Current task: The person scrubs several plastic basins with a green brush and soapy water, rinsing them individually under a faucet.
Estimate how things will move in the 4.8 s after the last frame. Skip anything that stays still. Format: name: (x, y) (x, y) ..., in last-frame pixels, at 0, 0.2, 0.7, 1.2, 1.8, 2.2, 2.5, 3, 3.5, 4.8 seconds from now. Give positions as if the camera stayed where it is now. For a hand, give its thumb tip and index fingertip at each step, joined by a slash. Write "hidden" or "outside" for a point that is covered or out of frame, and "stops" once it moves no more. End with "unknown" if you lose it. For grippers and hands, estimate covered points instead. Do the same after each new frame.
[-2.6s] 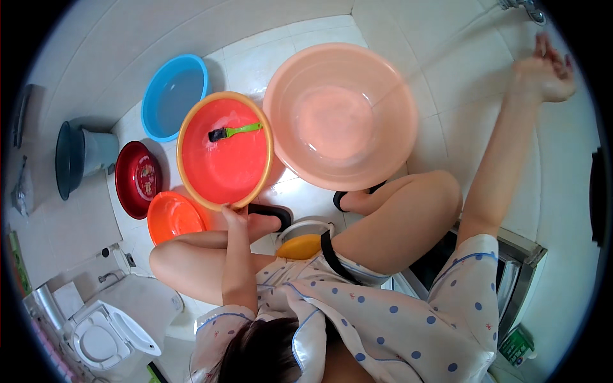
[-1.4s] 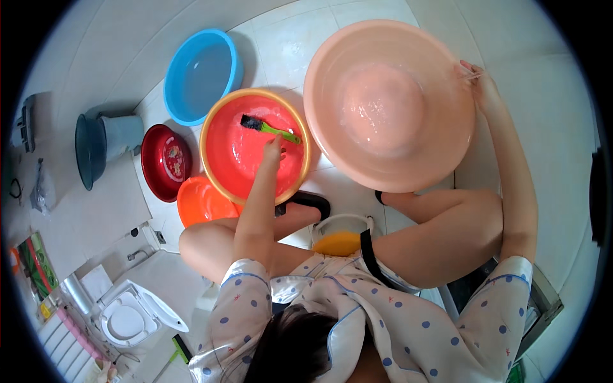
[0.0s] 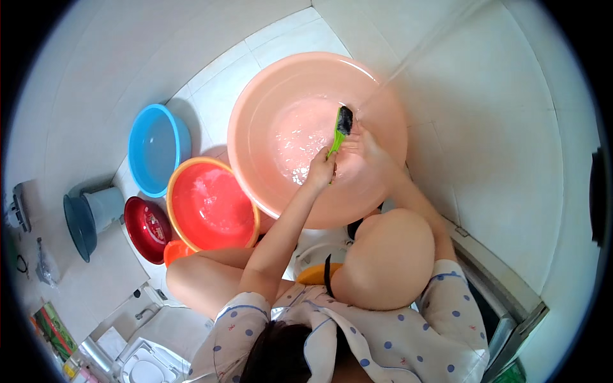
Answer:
green scrub brush: (340, 132) (351, 127) (350, 123) (360, 124) (356, 136) (346, 144) (354, 132) (356, 138) (371, 148) (311, 191)
left hand: (335, 153)/(337, 155) (347, 145)/(348, 145) (354, 135)/(356, 135) (365, 136)/(364, 131) (362, 145)/(365, 145) (350, 151)/(358, 154) (357, 133)/(368, 137) (358, 141)/(361, 147) (362, 104)/(370, 117) (326, 168)/(303, 156)
right hand: (356, 124)/(342, 129) (360, 126)/(347, 128) (361, 134)/(355, 128) (370, 129)/(365, 122) (367, 140)/(359, 139) (362, 142)/(357, 136) (372, 133)/(359, 125) (355, 141)/(358, 130) (372, 165)/(370, 141) unknown

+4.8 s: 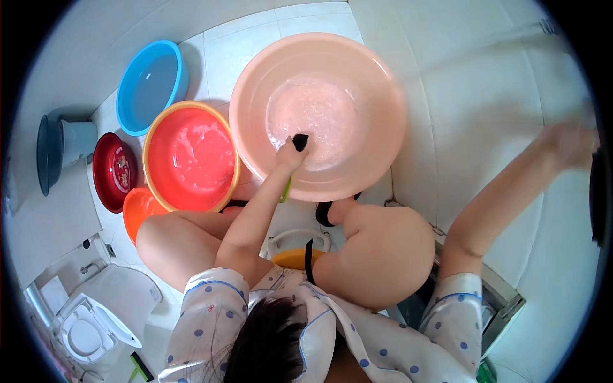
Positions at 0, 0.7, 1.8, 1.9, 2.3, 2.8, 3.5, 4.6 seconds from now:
large pink plastic basin: (318, 117) (318, 117) (315, 114) (315, 113) (305, 91) (288, 85) (282, 87) (286, 82)
green scrub brush: (292, 167) (318, 155) (328, 168) (357, 157) (334, 93) (342, 111) (313, 158) (347, 58)
left hand: (310, 149)/(289, 134) (316, 128)/(320, 134) (255, 93)/(250, 89) (257, 89)/(251, 84) (242, 54)/(234, 49) (223, 65)/(214, 64) (214, 77)/(206, 76) (225, 77)/(218, 58)

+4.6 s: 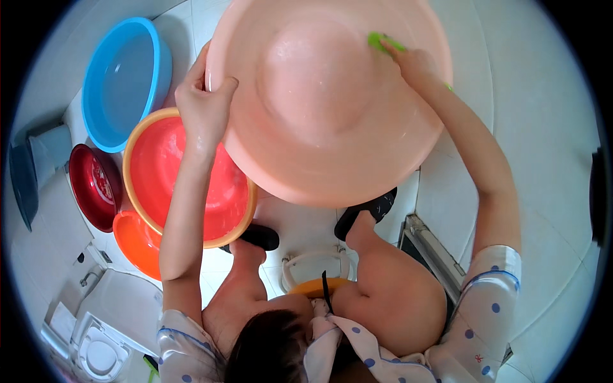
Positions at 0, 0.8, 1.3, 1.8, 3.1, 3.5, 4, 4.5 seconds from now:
large pink plastic basin: (329, 92) (351, 101) (354, 104) (351, 104) (354, 104) (349, 102) (336, 103) (337, 104)
green scrub brush: (393, 47) (386, 59) (337, 150) (294, 101) (375, 57) (346, 159) (374, 29) (297, 9)
left hand: (229, 73)/(216, 40) (257, 108)/(244, 82) (264, 107)/(248, 94) (234, 89)/(244, 94) (267, 107)/(244, 73) (256, 107)/(234, 65) (239, 72)/(248, 16) (241, 84)/(246, 27)
right hand: (403, 60)/(383, 40) (390, 74)/(382, 51) (342, 159)/(325, 139) (287, 104)/(289, 75) (372, 71)/(365, 50) (350, 167)/(333, 149) (374, 38)/(351, 33) (299, 33)/(300, 0)

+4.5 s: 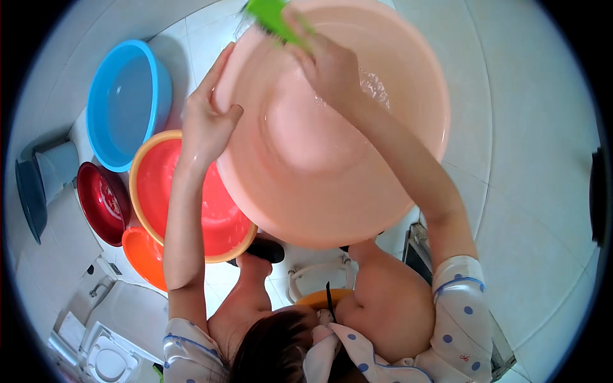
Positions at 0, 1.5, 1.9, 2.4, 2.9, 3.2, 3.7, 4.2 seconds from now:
large pink plastic basin: (331, 122) (319, 114) (314, 118) (300, 109) (301, 112) (298, 110) (306, 102) (299, 113)
green scrub brush: (284, 27) (390, 101) (277, 175) (363, 166) (348, 139) (348, 193) (416, 8) (370, 90)
left hand: (235, 107)/(235, 49) (214, 93)/(212, 36) (213, 100)/(194, 58) (196, 87)/(172, 52) (207, 78)/(181, 34) (198, 89)/(180, 47) (198, 102)/(184, 50) (199, 130)/(170, 85)
right hand: (289, 51)/(287, 18) (401, 112)/(384, 90) (273, 180)/(277, 162) (376, 177)/(362, 153) (349, 156)/(349, 133) (350, 200)/(334, 176) (426, 22)/outside (370, 101)/(364, 80)

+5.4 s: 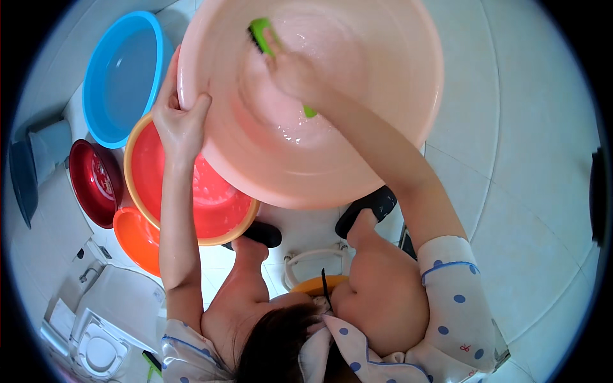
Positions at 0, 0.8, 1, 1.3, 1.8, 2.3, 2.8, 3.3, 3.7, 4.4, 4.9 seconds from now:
large pink plastic basin: (310, 89) (315, 86) (324, 87) (324, 85) (323, 88) (328, 89) (338, 89) (334, 93) (337, 91) (329, 93) (336, 97)
green scrub brush: (273, 53) (393, 9) (383, 5) outside (384, 98) (273, 91) (424, 77) (433, 129) (391, 107) (474, 78) (381, 117)
left hand: (202, 94)/(183, 50) (209, 107)/(189, 69) (215, 105)/(197, 64) (216, 105)/(197, 61) (216, 97)/(199, 50) (223, 93)/(207, 44) (232, 90)/(219, 39) (226, 87)/(214, 36) (225, 94)/(211, 42) (216, 98)/(198, 53) (234, 99)/(219, 44)
right hand: (268, 58)/(271, 31) (392, 31)/(384, 2) (369, 8)/outside (298, 18)/outside (385, 113)/(385, 89) (286, 106)/(270, 81) (436, 87)/(414, 71) (439, 144)/(429, 119) (403, 115)/(388, 101) (474, 98)/(470, 72) (392, 136)/(387, 115)

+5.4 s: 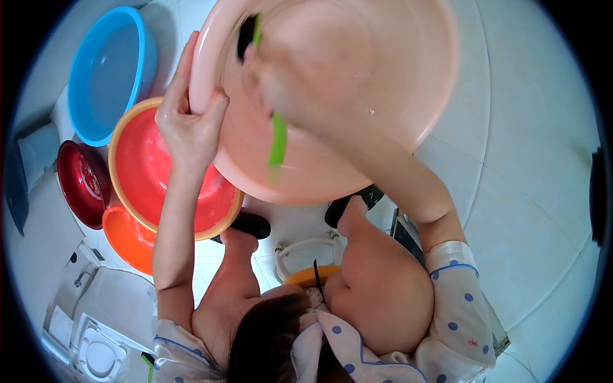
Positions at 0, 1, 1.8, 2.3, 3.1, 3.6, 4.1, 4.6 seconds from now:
green scrub brush: (264, 86) (389, 79) (430, 27) (367, 41) (367, 111) (369, 121) (441, 52) hidden
left hand: (220, 85)/(199, 34) (222, 69)/(195, 36) (222, 73)/(198, 34) (224, 75)/(196, 48) (216, 84)/(193, 64) (223, 91)/(193, 61) (259, 104)/(249, 76) (258, 102)/(249, 82)
right hand: (261, 50)/(255, 54) (395, 104)/(384, 78) (441, 55)/(428, 28) (363, 62)/(366, 42) (384, 128)/(368, 95) (388, 127)/(379, 97) (461, 90)/(469, 58) unknown

